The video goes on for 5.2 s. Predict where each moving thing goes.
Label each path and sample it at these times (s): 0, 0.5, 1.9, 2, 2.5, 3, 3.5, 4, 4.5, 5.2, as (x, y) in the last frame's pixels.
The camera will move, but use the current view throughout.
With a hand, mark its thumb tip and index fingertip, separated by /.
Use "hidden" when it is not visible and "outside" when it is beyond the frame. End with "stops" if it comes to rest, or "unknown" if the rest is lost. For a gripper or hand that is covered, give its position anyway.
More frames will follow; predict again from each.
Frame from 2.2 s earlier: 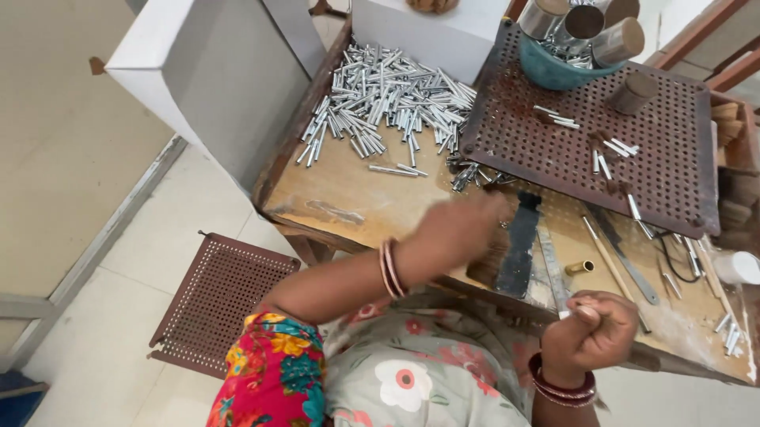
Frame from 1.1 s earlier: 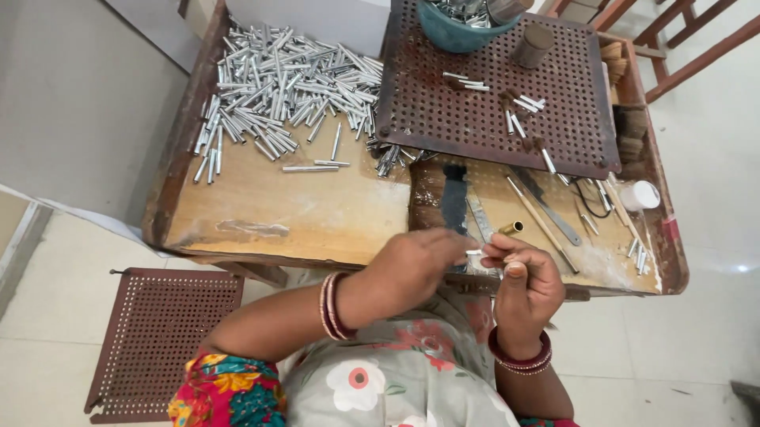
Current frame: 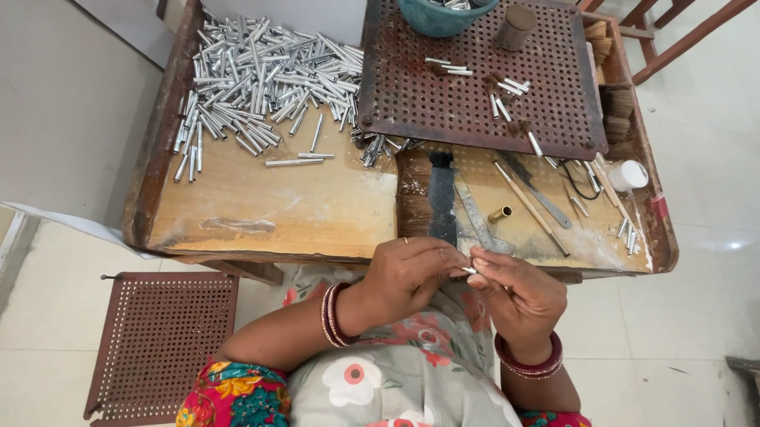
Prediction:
silver metal ferrule tube: (468, 270) (461, 265) (443, 237) (444, 236) (465, 263) (463, 279) (464, 283) (475, 284) (509, 294) (507, 292)
thin wooden stick: (531, 208) (531, 208) (483, 274) (485, 273) (527, 211) stops
tuft of brown bristles: hidden hidden (421, 216) (421, 216) (457, 259) (450, 264) (451, 267) (480, 274) (503, 280) (498, 275)
left hand: (441, 271)/(461, 259) (455, 270)/(454, 258) (424, 227)/(424, 225) (427, 232)/(426, 229) (465, 278)/(456, 268) (445, 255)/(451, 261) (446, 256)/(453, 263) (469, 286)/(466, 289) (459, 315)/(460, 306) (479, 303)/(475, 296)
right hand: (470, 275)/(482, 263) (481, 318)/(501, 249) (482, 271)/(492, 267) (484, 268)/(494, 263) (468, 282)/(476, 264) (465, 288)/(475, 278) (466, 293)/(477, 285) (468, 302)/(480, 291) (516, 304)/(516, 297) (507, 302)/(514, 300)

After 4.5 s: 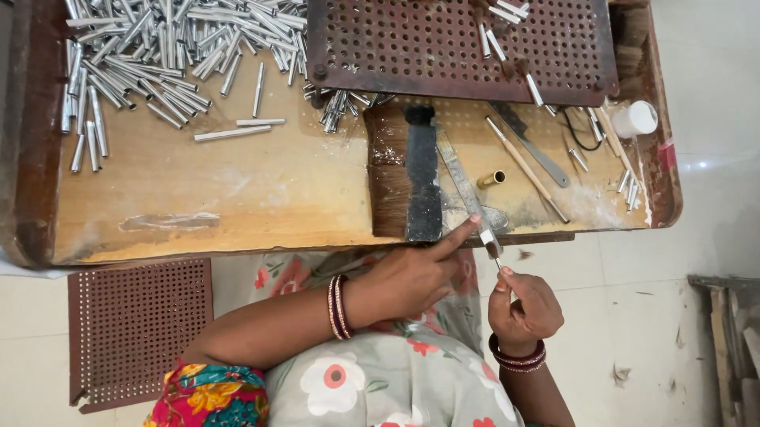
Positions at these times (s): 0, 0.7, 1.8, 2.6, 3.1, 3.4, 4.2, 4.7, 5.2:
silver metal ferrule tube: (499, 264) (496, 262) (487, 162) (492, 12) stops
tuft of brown bristles: (493, 250) (487, 245) (474, 144) outside stops
tuft of brown bristles: hidden hidden hidden hidden (384, 216) (394, 219) (440, 252) (463, 233) (514, 197)
left hand: (445, 291)/(446, 281) (466, 281)/(461, 272) (407, 253)/(389, 184) (322, 234)/(287, 163) (370, 235)/(369, 207) (387, 235)/(381, 221) (442, 261)/(437, 259) (448, 221)/(438, 227) (462, 199)/(456, 191)
right hand: (506, 274)/(506, 268) (496, 274)/(504, 273) (489, 176)/(491, 177) (394, 254)/(401, 244) (393, 217)/(403, 216) (398, 217)/(408, 219) (435, 263)/(451, 243) (471, 229)/(504, 192) (529, 207)/(524, 198)

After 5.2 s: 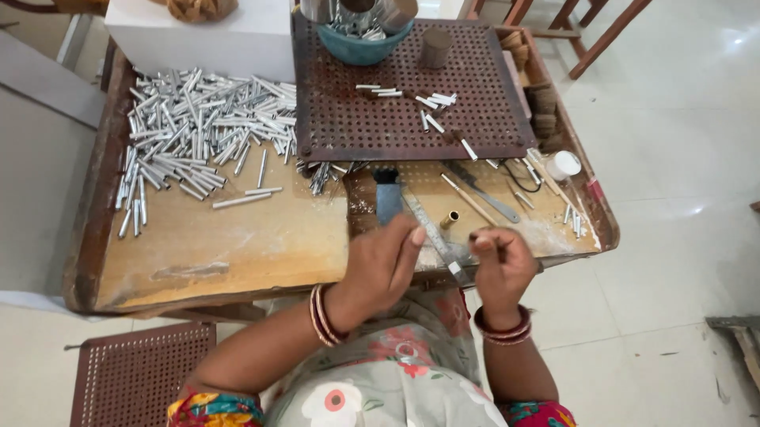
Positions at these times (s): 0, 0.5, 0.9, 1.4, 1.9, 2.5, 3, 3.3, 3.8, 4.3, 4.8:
short brass cylinder: (449, 221) (449, 225) (448, 228) (449, 226) (463, 226) (462, 224) (465, 223) (464, 221) (454, 228) (450, 221) (450, 221)
tuft of brown bristles: (474, 237) (455, 233) (454, 226) (456, 221) (457, 220) (457, 218) (461, 217) (459, 217) (458, 233) (457, 253) (445, 264)
left hand: (424, 235)/(421, 232) (447, 238)/(456, 189) (440, 231)/(455, 177) (385, 232)/(374, 197) (349, 228)/(347, 239) (342, 226)/(336, 219) (345, 226)/(337, 220) (341, 231)/(333, 224) (345, 240)/(335, 234) (429, 251)/(429, 239) (437, 260)/(435, 265)
right hand: (484, 241)/(481, 236) (460, 229)/(460, 228) (442, 258)/(456, 203) (450, 233)/(475, 199) (449, 228)/(455, 214) (444, 227)/(458, 219) (448, 225)/(463, 217) (445, 226)/(461, 219) (457, 218)/(464, 215) (481, 253)/(479, 248) (448, 276)/(449, 250)

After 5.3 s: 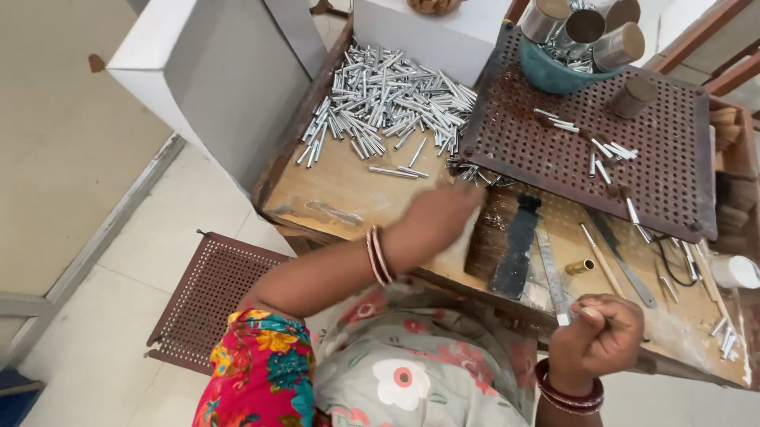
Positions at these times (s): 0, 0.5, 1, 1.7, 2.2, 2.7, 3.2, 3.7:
tuft of brown bristles: (561, 307) (561, 313) (560, 319) (552, 308) hidden hidden hidden (527, 283)
left hand: (458, 212)/(471, 196) (398, 131)/(393, 124) (541, 297)/(546, 293) (525, 295)/(531, 286) (523, 301)/(529, 292) (517, 295)/(522, 290) (526, 305)/(528, 292) (517, 291)/(524, 282)
right hand: (592, 312)/(590, 310) (590, 304)/(593, 302) (585, 307)/(581, 303) (568, 306)/(559, 300) (553, 309)/(561, 307) (550, 360)/(578, 293) (542, 379)/(582, 298) (546, 303)/(558, 295)

